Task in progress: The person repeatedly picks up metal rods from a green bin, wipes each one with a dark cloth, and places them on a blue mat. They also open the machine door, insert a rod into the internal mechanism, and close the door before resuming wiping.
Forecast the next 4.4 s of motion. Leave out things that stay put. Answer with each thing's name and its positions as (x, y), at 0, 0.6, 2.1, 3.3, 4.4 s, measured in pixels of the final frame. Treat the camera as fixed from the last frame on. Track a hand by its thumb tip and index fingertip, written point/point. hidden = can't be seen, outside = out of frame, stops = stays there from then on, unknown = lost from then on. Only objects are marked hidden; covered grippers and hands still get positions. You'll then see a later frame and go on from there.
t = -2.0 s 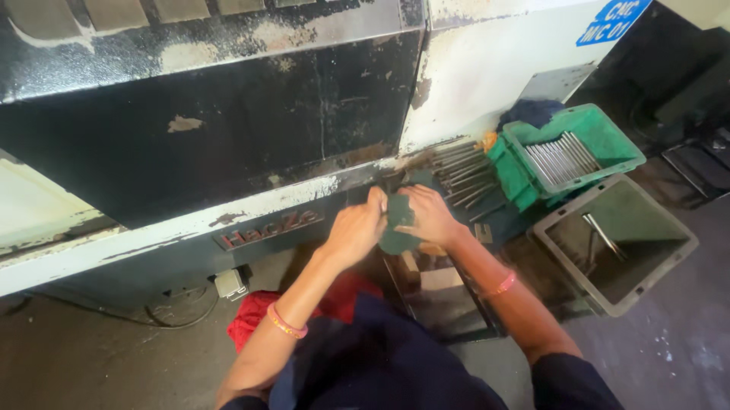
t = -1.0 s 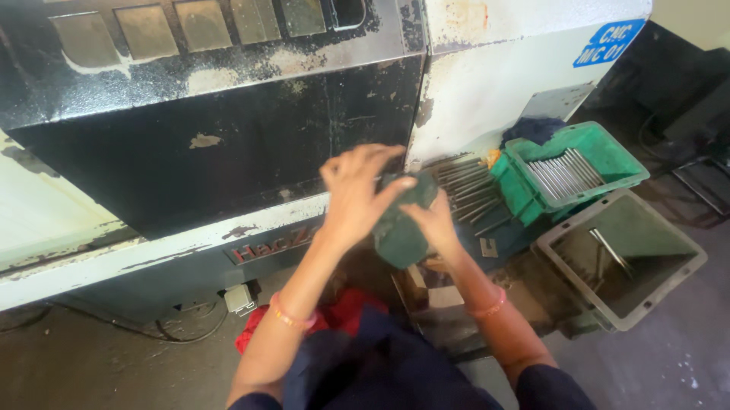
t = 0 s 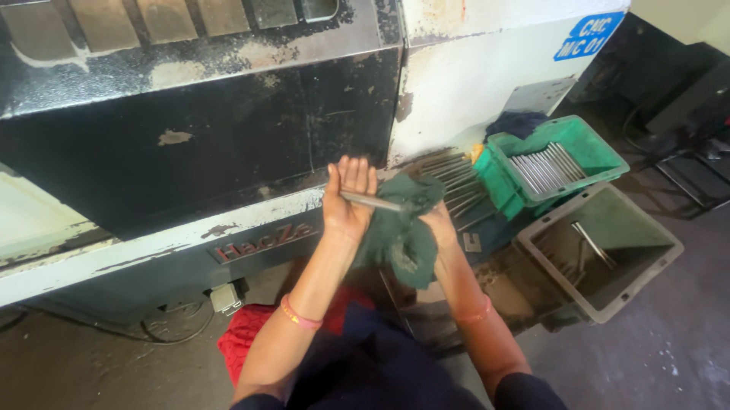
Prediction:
dark green cloth: (404, 231) (485, 254) (548, 270) (585, 246) (471, 173)
shiny metal rod: (372, 202) (371, 229) (394, 217) hidden hidden
left hand: (329, 166)/(344, 160) (351, 186)/(358, 190) (404, 217)/(407, 207) (348, 231)/(350, 225) (430, 208)/(418, 214)
right hand: (411, 207)/(408, 184) (494, 237)/(493, 226) (527, 252)/(544, 248) (598, 221)/(616, 215) (444, 212)/(442, 181)

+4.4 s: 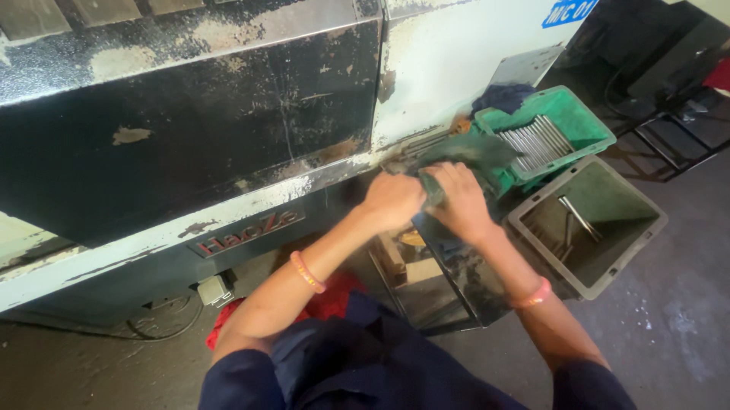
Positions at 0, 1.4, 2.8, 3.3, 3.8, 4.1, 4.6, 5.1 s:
dark green cloth: (462, 159) (413, 229) (470, 218) (589, 236) (540, 227) (546, 218) (545, 214) hidden
left hand: (421, 197)/(408, 204) (427, 180)/(427, 176) (372, 238)/(369, 227) (343, 243)/(343, 234) (342, 247)/(341, 241) (338, 247)/(337, 239) (328, 249)/(328, 239) (359, 218)/(362, 210)
right hand: (436, 201)/(432, 170) (403, 198)/(407, 181) (495, 182)/(493, 180) (584, 194)/(604, 194) (517, 230)/(528, 228) (520, 219)/(537, 216) (529, 197)/(542, 197) unknown

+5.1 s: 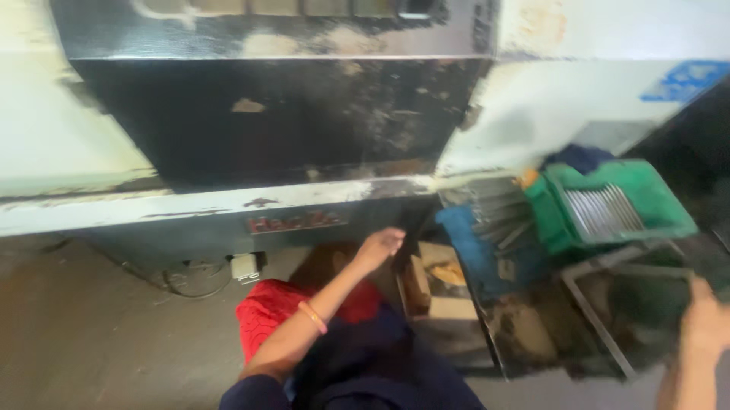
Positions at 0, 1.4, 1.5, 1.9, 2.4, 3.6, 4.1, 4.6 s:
dark green cloth: hidden (513, 258) (513, 258) (474, 227) (455, 263) (514, 306) (654, 328) (608, 325)
shiny metal rod: hidden (487, 201) (486, 177) (514, 220) (461, 223) (438, 249) (501, 219) (477, 239)
left hand: (409, 236)/(413, 229) (457, 193)/(446, 203) (453, 183)/(445, 197) (467, 233)/(471, 225) (485, 197)/(488, 203) (446, 209)/(452, 212) (517, 219)/(521, 203) (487, 243)/(495, 235)

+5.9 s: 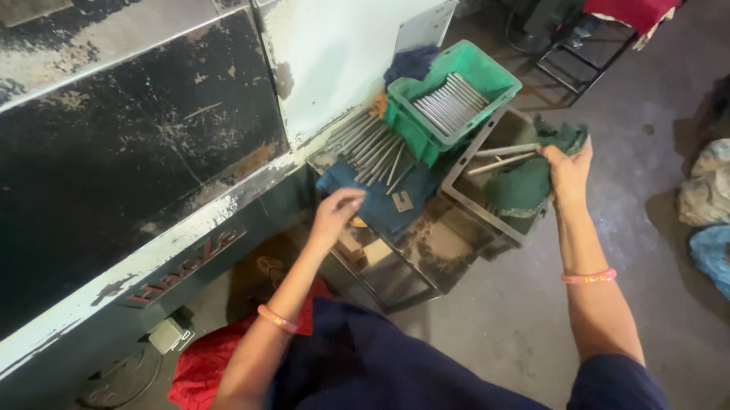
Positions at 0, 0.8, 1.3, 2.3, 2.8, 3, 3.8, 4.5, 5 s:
dark green cloth: (530, 177) (406, 151) (341, 206) (354, 193) (350, 203) (366, 229) (402, 229) (500, 184) (492, 184)
shiny metal rod: hidden hidden hidden (347, 174) (326, 189) (287, 190) (329, 192) (379, 164) (378, 184)
shiny metal rod: (504, 157) (380, 177) (371, 175) (355, 172) (316, 182) (299, 186) (333, 189) hidden hidden
left hand: (360, 199)/(364, 188) (371, 200)/(368, 214) (331, 222)/(325, 227) (339, 209)/(338, 220) (332, 184)/(347, 187) (255, 155)/(281, 159) (302, 162)/(317, 161) (385, 145)/(373, 136) (367, 176)/(369, 161)
right hand: (538, 148)/(557, 125) (409, 165)/(422, 132) (343, 215)/(339, 190) (334, 192)/(334, 189) (337, 231)/(333, 206) (358, 232)/(357, 218) (411, 216)/(414, 197) (504, 163)/(525, 160) (490, 171)/(524, 153)

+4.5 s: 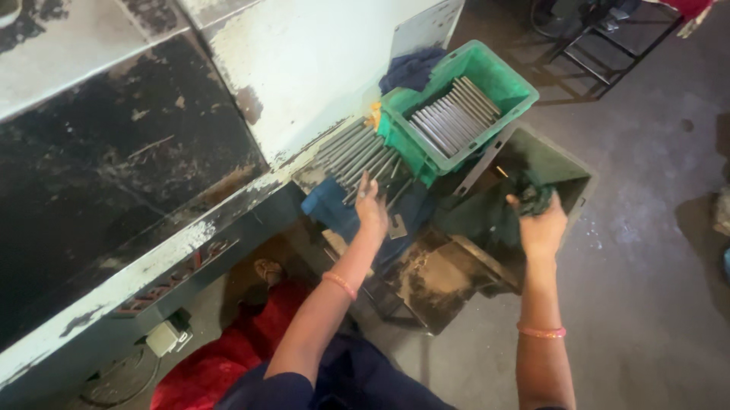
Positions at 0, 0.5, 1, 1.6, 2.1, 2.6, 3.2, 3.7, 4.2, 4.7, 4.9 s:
shiny metal rod: (367, 190) (362, 219) (326, 275) (308, 219) (323, 39) (245, 50) (167, 216) outside outside outside outside
black sliding machine door with grid window: (114, 148) (114, 148) (114, 148) (114, 148) outside outside outside hidden hidden hidden hidden
left hand: (373, 170)/(362, 157) (349, 211)/(353, 191) (333, 297)/(340, 266) (232, 166)/(248, 167) outside outside outside outside outside outside outside
right hand: (510, 197)/(535, 194) (491, 210)/(532, 195) (359, 272)/(345, 258) (302, 229)/(298, 219) (330, 23)/(322, 21) (244, 22)/(233, 20) (171, 218)/(165, 213) outside outside outside outside

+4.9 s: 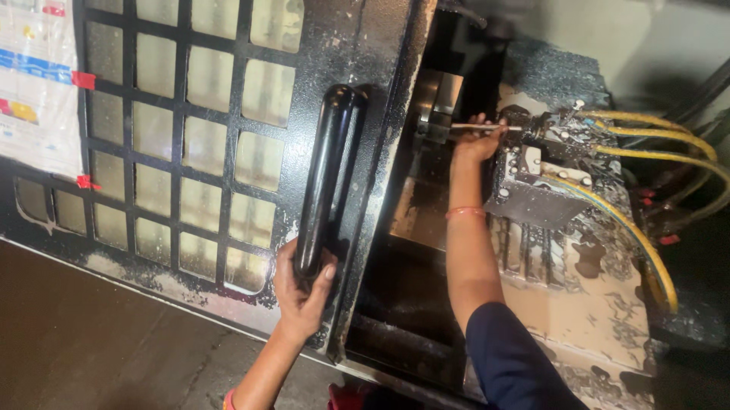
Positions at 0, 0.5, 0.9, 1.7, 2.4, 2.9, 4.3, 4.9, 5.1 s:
shiny metal rod: (485, 126) (486, 131) (477, 143) (480, 125) (469, 132) (464, 130) (498, 207) outside outside
black sliding machine door with grid window: (205, 171) (206, 174) (214, 179) (299, 217) (249, 199) (225, 181) (200, 154) (260, 183) (292, 192)
left hand: (328, 266)/(309, 239) (329, 266)/(311, 241) (336, 262)/(315, 237) (369, 225)/(340, 192) (342, 244)/(319, 215) (326, 245)/(306, 220) (323, 234)/(301, 208) (303, 216)/(270, 201) (323, 217)/(296, 205)
right hand: (521, 118)/(508, 107) (527, 107)/(490, 107) (481, 98)/(503, 107) (459, 104)/(499, 91) (448, 115)/(484, 105) (439, 115)/(477, 102) (483, 195)/(502, 180) outside outside

